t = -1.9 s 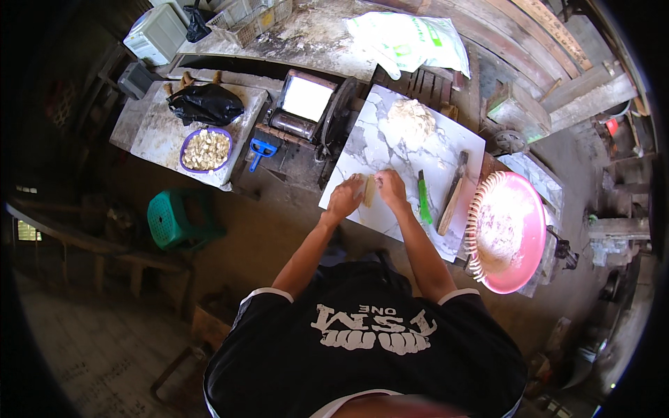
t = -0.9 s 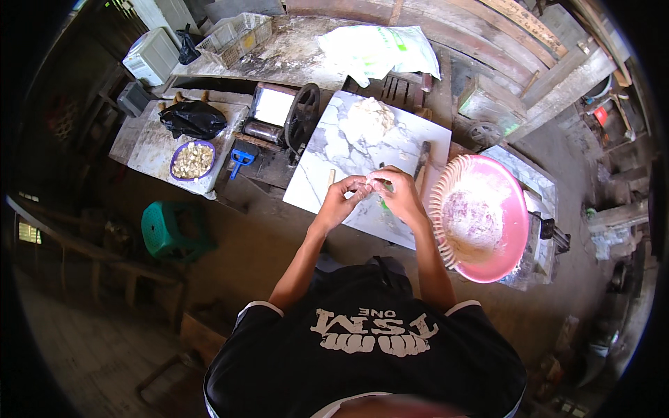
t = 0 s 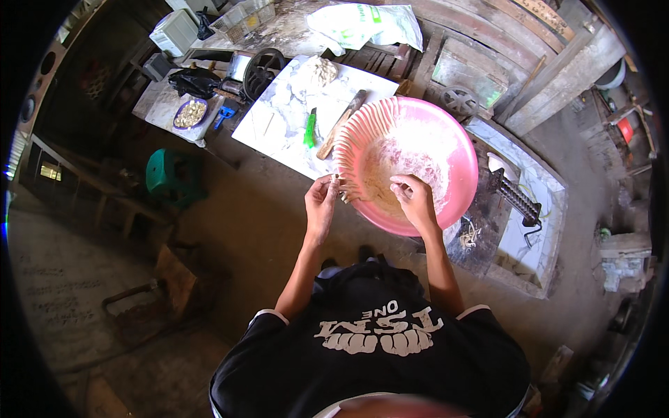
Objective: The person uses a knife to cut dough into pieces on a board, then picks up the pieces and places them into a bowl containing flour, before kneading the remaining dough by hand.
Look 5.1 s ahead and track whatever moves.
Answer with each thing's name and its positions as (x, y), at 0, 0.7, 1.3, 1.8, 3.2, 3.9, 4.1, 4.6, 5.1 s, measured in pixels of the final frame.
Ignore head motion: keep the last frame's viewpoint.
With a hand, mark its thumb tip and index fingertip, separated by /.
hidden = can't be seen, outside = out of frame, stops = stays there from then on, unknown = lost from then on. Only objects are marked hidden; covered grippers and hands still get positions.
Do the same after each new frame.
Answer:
thin dough strip: (397, 185) (380, 192) (372, 187) (369, 184) hidden hidden hidden hidden hidden
thin dough strip: (334, 179) (342, 187) (346, 190) (349, 189) (399, 186) (379, 195) (379, 190) hidden hidden
left hand: (336, 185)/(340, 181) (338, 192)/(341, 188) (343, 196)/(346, 191) (346, 195)/(348, 191) (366, 199)/(365, 190) (356, 204)/(358, 197) (357, 204)/(358, 197) (345, 200)/(346, 193) (317, 181)/(318, 177)
right hand: (395, 191)/(394, 184) (387, 198)/(386, 190) (382, 205)/(381, 193) (384, 199)/(385, 187) (395, 192)/(398, 188) (383, 210)/(386, 204) (391, 205)/(395, 200) (379, 190)/(382, 184) (330, 167)/(334, 158)

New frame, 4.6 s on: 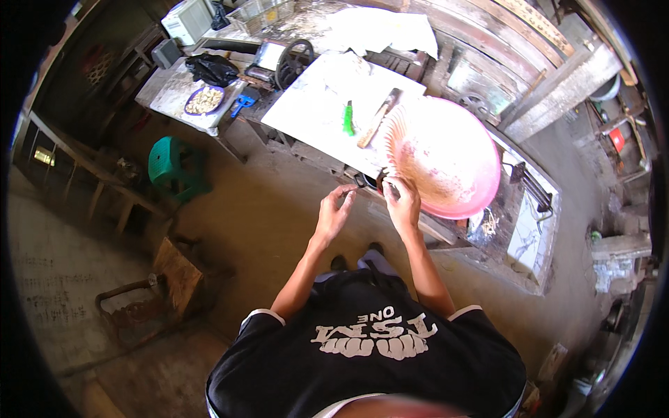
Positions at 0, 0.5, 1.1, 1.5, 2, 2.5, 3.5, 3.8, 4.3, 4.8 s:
thin dough strip: hidden (314, 132) (325, 144) (332, 153) (340, 163) (341, 160) (387, 164) (426, 185) (413, 205) (397, 216)
thin dough strip: hidden hidden hidden hidden hidden (341, 168) (383, 168) (381, 161) (384, 194) (376, 209)
left hand: (353, 198)/(354, 192) (323, 180)/(323, 176) (329, 188)/(326, 174) (337, 190)/(336, 176) (336, 181)/(336, 171) (345, 178)/(348, 172) (379, 178)/(384, 174) (380, 169)/(385, 165) (382, 204)/(384, 199) (371, 223)/(376, 216)
right hand: (387, 189)/(390, 184) (337, 166)/(340, 158) (334, 181)/(337, 171) (345, 178)/(346, 172) (350, 167)/(351, 167) (347, 165)/(347, 162) (391, 179)/(391, 172) (423, 193)/(425, 186) (407, 209)/(409, 203) (396, 224)/(397, 218)

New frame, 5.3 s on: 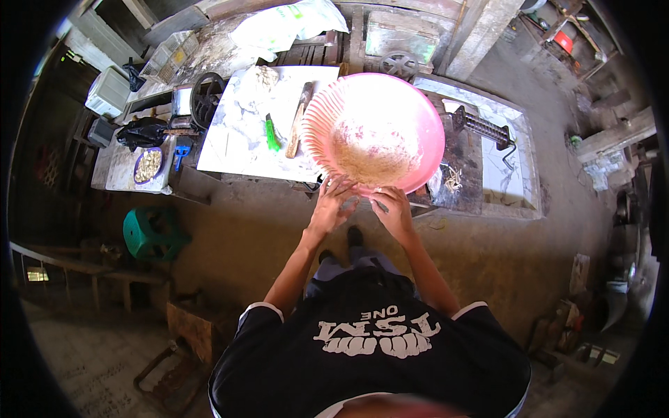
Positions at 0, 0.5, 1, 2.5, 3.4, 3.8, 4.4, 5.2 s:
thin dough strip: (227, 143) hidden hidden (265, 162) (318, 187) (390, 179) (377, 197) hidden
left hand: (354, 207)/(356, 195) (348, 203)/(350, 190) (295, 202)/(291, 194) (301, 185)/(291, 176) (348, 203)/(352, 193) (358, 200)/(359, 190) (348, 208)/(347, 196) (340, 198)/(338, 190)
right hand: (375, 205)/(374, 199) (373, 191)/(372, 185) (307, 179)/(304, 172) (304, 172)/(300, 171) (372, 189)/(374, 180) (400, 181)/(401, 174) (372, 208)/(372, 202) (365, 192)/(366, 187)

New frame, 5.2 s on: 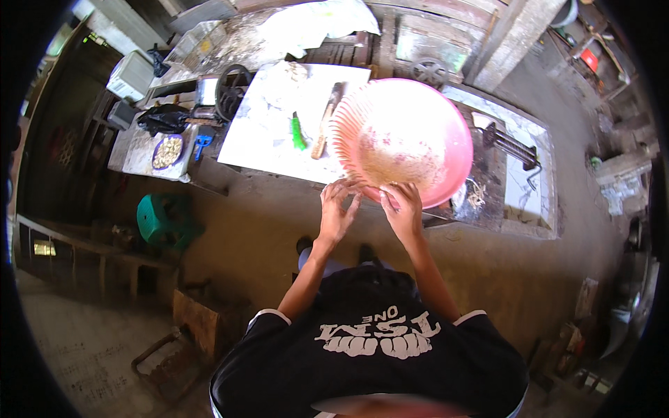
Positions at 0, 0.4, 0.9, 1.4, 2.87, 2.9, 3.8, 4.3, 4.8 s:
large dough mound: (287, 77) (287, 77) (287, 77) (308, 100) (307, 98) (307, 98) (309, 110) (305, 107) (315, 114)
handful of dough: hidden hidden hidden hidden hidden hidden hidden (341, 153) (366, 154)
left hand: (359, 202)/(358, 194) (320, 188)/(318, 185) (323, 175)/(321, 172) (331, 169)/(320, 139) (336, 170)/(335, 141) (337, 169)/(335, 140) (345, 176)/(330, 133) (343, 177)/(332, 141) (348, 173)/(337, 139)
right hand: (385, 198)/(386, 193) (340, 181)/(344, 177) (346, 174)/(350, 171) (334, 143)/(341, 117) (338, 154)/(344, 149) (342, 152)/(348, 149) (335, 156)/(340, 142) (335, 155)/(341, 146) (355, 154)/(361, 152)

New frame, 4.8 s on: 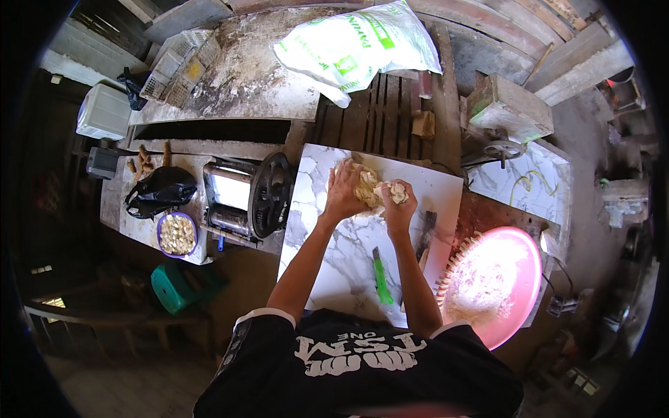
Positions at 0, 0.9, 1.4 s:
large dough mound: (364, 190) (359, 177) (359, 177)
handful of dough: (396, 192) (385, 178) (358, 173)
left hand: (375, 209)/(361, 170) (387, 191)/(381, 172) (347, 157)/(359, 158)
right hand: (384, 192)/(391, 189) (408, 180)/(391, 170) (369, 173)/(370, 147)

